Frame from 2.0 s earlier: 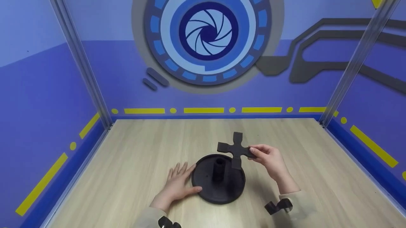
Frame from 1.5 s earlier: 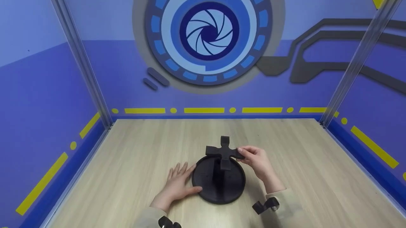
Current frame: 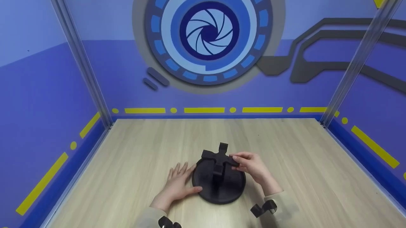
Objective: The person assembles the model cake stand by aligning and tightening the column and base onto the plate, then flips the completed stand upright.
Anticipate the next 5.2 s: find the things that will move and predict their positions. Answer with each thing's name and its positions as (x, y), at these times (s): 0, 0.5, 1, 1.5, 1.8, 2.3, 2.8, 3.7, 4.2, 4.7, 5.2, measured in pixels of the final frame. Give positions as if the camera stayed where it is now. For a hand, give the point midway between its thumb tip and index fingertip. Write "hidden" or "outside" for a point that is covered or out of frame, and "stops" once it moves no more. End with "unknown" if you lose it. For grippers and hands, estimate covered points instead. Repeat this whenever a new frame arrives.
right hand: (233, 159) (231, 165) (230, 166) (242, 156) (236, 152) (236, 154) (238, 159) (235, 165) (231, 169) (228, 172) (233, 163)

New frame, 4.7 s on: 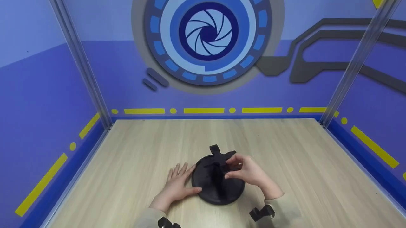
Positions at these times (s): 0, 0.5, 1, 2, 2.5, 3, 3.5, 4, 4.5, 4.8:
right hand: (228, 172) (233, 163) (236, 155) (237, 163) (234, 167) (230, 169) (227, 171) (232, 163) (237, 154) (236, 155)

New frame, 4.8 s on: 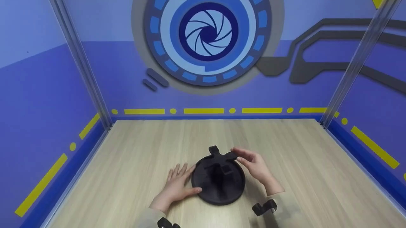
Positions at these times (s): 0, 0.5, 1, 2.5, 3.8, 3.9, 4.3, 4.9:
right hand: (236, 155) (238, 159) (238, 163) (229, 173) (240, 154) (238, 155) (236, 157) (237, 161)

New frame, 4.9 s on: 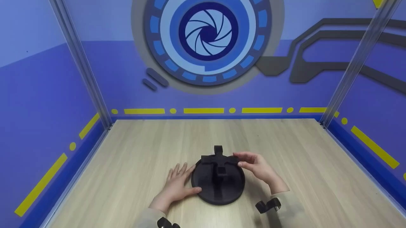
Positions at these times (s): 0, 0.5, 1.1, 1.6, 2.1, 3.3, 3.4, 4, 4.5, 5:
right hand: (237, 161) (237, 164) (234, 167) (230, 170) (227, 173) (237, 156) (236, 156) (237, 159) (237, 163) (236, 166)

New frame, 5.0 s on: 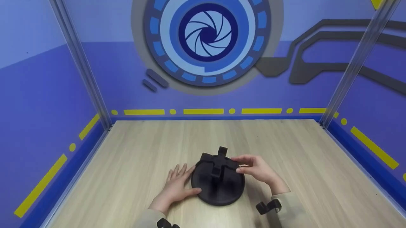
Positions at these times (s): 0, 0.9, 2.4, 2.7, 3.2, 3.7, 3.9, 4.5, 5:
right hand: (236, 167) (231, 172) (238, 157) (236, 156) (237, 158) (238, 161) (238, 163) (236, 167) (235, 169)

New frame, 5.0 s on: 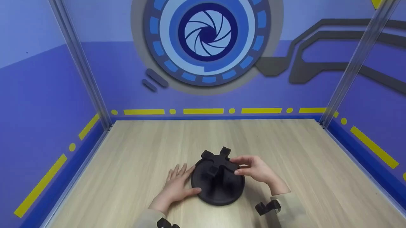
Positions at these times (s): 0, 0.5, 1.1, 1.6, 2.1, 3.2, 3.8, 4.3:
right hand: (234, 168) (233, 170) (232, 171) (231, 171) (231, 172) (246, 175) (243, 182) (242, 182)

